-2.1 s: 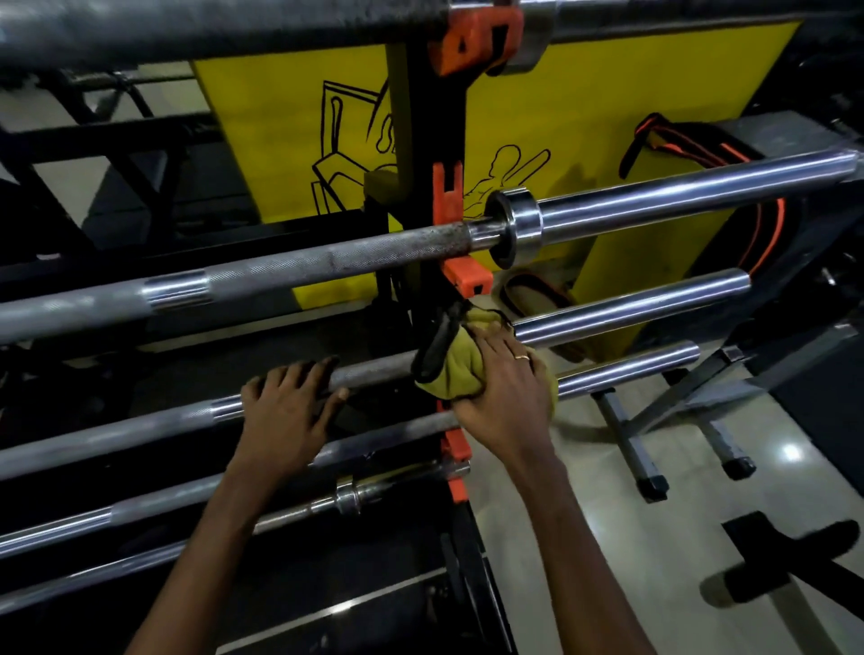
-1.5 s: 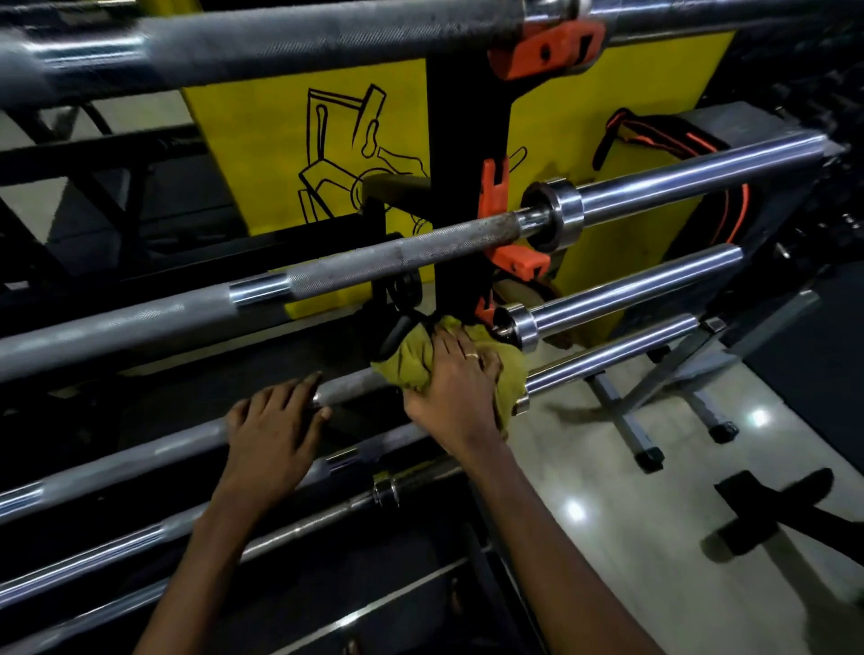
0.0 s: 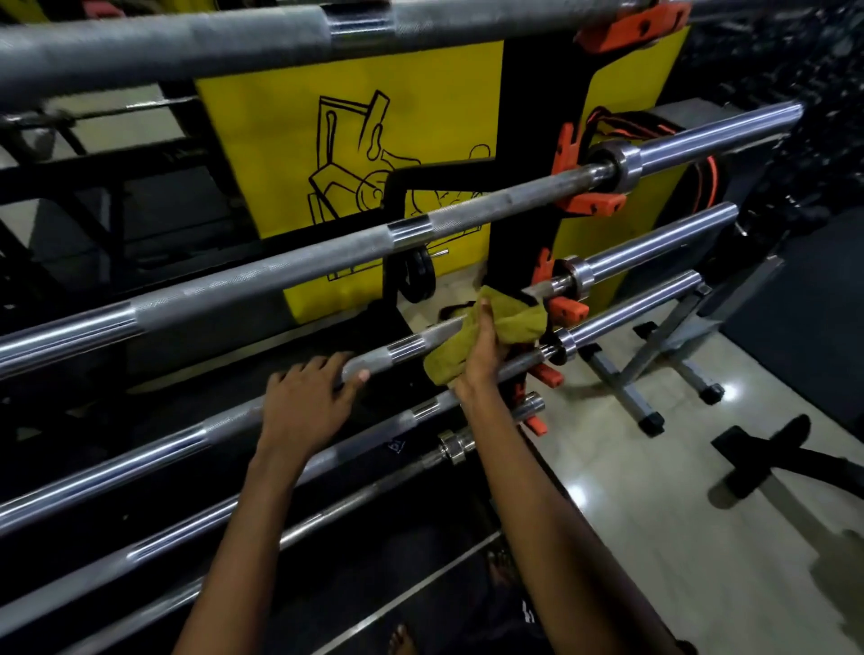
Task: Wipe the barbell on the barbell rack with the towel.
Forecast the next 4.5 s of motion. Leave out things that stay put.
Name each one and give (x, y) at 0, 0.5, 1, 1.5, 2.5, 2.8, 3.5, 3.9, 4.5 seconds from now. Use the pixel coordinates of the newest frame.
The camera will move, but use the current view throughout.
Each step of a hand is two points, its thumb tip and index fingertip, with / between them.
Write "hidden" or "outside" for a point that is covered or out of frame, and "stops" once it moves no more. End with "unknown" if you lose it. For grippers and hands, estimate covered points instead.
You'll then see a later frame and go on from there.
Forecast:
yellow-green towel with dark edge: (486, 332) (453, 330) (416, 337) (440, 341) (415, 352) (384, 375) (249, 395) (221, 429) (169, 448)
left hand: (361, 373)/(349, 360) (345, 379)/(337, 366) (252, 404)/(251, 401) (209, 411)/(211, 418) (216, 442)/(201, 410) (137, 468)/(140, 436) (27, 499)/(29, 493) outside outside
right hand: (476, 301)/(488, 311) (415, 360)/(470, 327) (370, 349)/(404, 326) (401, 373)/(410, 329) (390, 335)/(437, 340) (374, 342)/(378, 350) (179, 434)/(228, 384) (186, 463)/(185, 388) (155, 495)/(113, 437)

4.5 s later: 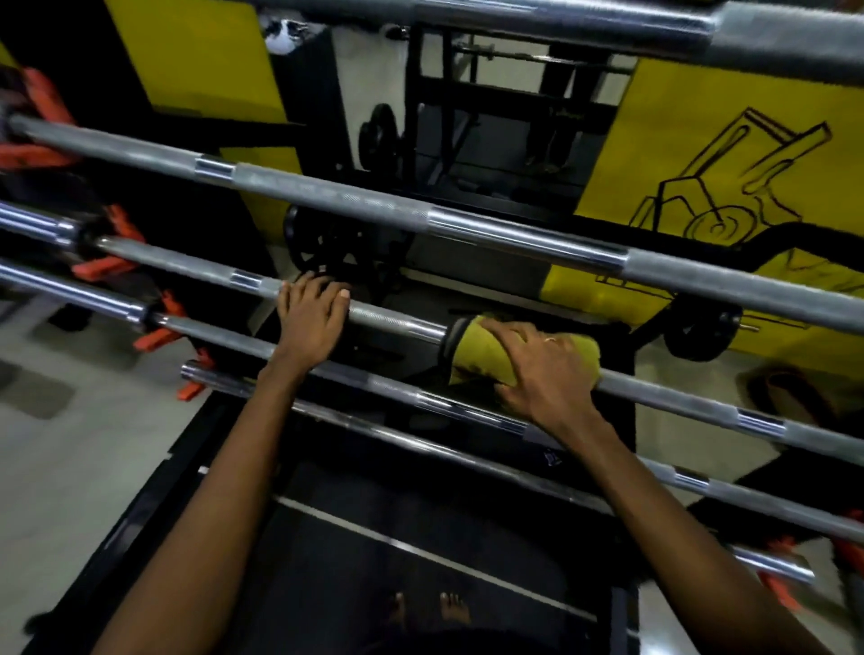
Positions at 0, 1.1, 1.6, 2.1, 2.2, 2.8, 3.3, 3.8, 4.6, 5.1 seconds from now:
yellow-green towel with dark edge: (516, 355) (422, 321) (474, 345) (412, 343) (395, 342) (310, 301) (307, 295) (294, 291) (325, 327) (218, 303)
left hand: (340, 295)/(339, 293) (300, 284)/(305, 285) (298, 287)/(310, 286) (303, 291)/(315, 284) (293, 291)/(298, 282) (208, 268)/(219, 257) (202, 264)/(218, 259) (202, 263)/(215, 262) (191, 270)/(215, 255) (154, 269)/(170, 247)
right hand: (488, 379)/(490, 322) (394, 332)/(420, 285) (447, 321)/(516, 354) (402, 311)/(436, 342) (373, 330)/(428, 348) (278, 304)/(304, 260) (269, 308)/(299, 267) (262, 304)/(283, 261) (306, 312)/(363, 330) (200, 282)/(257, 290)

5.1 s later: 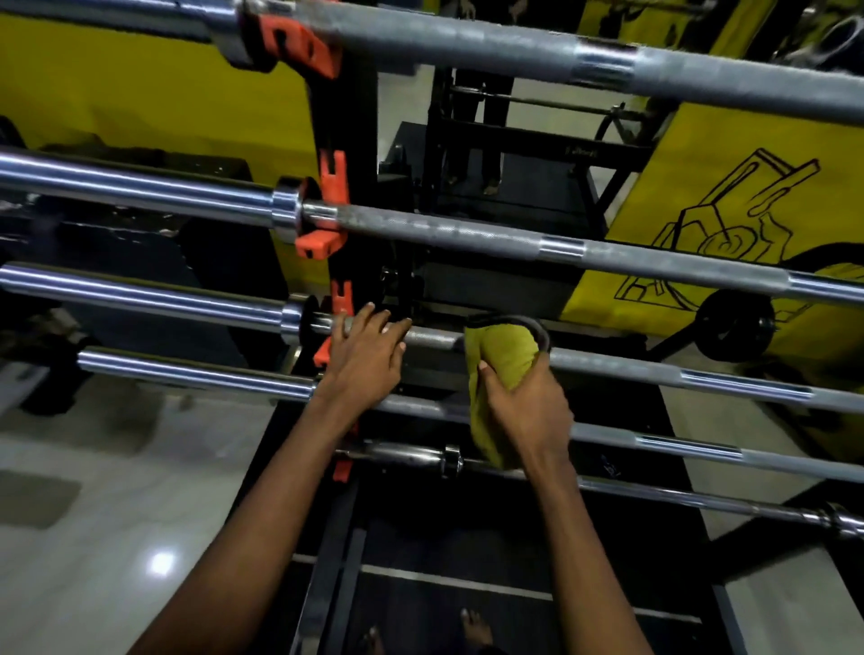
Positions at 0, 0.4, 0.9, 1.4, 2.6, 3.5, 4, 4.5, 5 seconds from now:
yellow-green towel with dark edge: (502, 378) (408, 335) (320, 325) (257, 322) (98, 300) (228, 319) (170, 305) (86, 300) (220, 311)
left hand: (396, 348)/(403, 322) (284, 319)/(281, 299) (196, 311)/(198, 289) (77, 295)/(85, 276) outside (83, 266)/(98, 279) (76, 234)/(84, 258) outside (72, 267)/(91, 272)
right hand: (491, 360)/(535, 359) (371, 342)/(409, 316) (280, 331)/(311, 278) (216, 342)/(237, 286) (64, 322)/(38, 261) (199, 352)/(172, 283) (124, 332)/(121, 266) (74, 331)/(11, 308) (190, 346)/(177, 271)

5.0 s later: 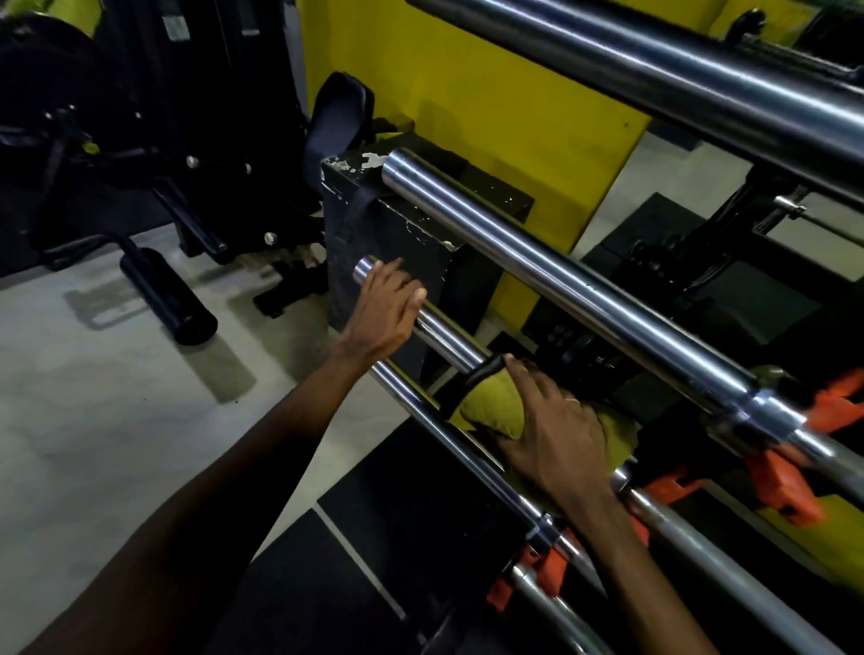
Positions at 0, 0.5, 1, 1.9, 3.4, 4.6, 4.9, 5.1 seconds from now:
yellow-green towel with dark edge: (533, 419) (507, 399) (430, 328) (407, 412) (488, 495) (448, 453) (499, 500) (524, 521)
left hand: (416, 291)/(419, 294) (431, 281)/(407, 286) (361, 380)/(360, 352) (351, 358)/(361, 345) (415, 385)/(410, 383) (386, 371)/(383, 359) (402, 375)/(394, 358) (454, 425)/(444, 410)
right hand: (483, 435)/(512, 352) (460, 406)/(491, 337) (390, 355)/(371, 309) (381, 427)/(392, 354) (478, 469)/(486, 426) (423, 448)/(433, 390) (479, 506)/(466, 443) (492, 530)/(497, 473)

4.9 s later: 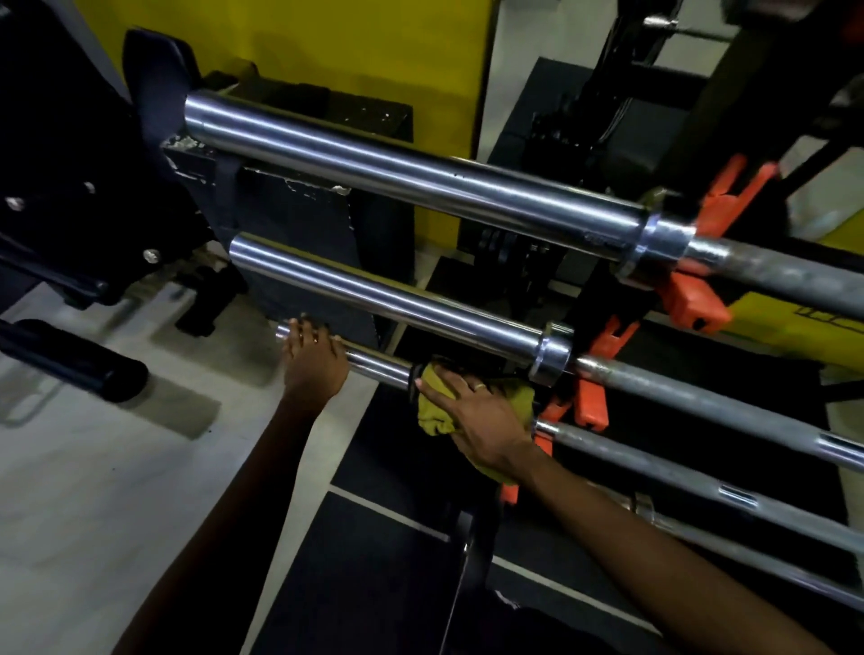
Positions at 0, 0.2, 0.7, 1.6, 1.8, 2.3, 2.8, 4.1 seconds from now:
yellow-green towel with dark edge: (473, 416) (501, 423) (534, 458) (618, 470) (683, 490) (755, 520) (777, 530) outside
left hand: (337, 341)/(325, 328) (405, 367)/(393, 356) (487, 393)/(471, 376) (540, 431)/(536, 397) (539, 424)/(539, 394) (567, 459)/(573, 415) (632, 488)/(616, 433) (784, 540)/(772, 484)
right hand: (458, 429)/(422, 378) (476, 444)/(462, 393) (574, 481)/(564, 432) (636, 499)/(653, 448) (669, 488)/(700, 457) (719, 494)/(741, 468) (751, 505)/(836, 537) (812, 544)/outside

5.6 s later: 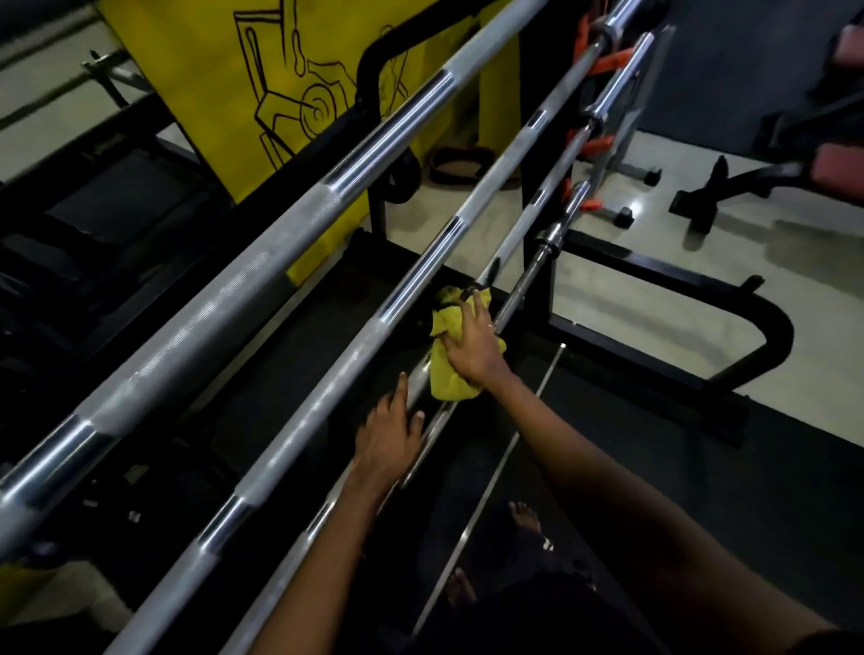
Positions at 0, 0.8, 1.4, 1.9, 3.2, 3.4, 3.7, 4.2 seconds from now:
yellow-green towel with dark edge: (459, 346) (479, 299) (508, 274) (530, 222) (565, 183) (560, 186) (569, 161) (575, 159)
left hand: (423, 411)/(403, 369) (460, 361)/(435, 326) (475, 324)/(454, 291) (510, 276)/(501, 240) (547, 257)/(518, 221) (551, 241)/(526, 202) (553, 232)/(528, 195) (566, 206)/(548, 168)
right hand: (442, 335)/(456, 299) (481, 271)/(501, 269) (488, 261)/(494, 233) (510, 207)/(529, 186) (548, 166)/(558, 149) (549, 174)/(555, 148) (559, 146)/(589, 127) (575, 132)/(597, 142)

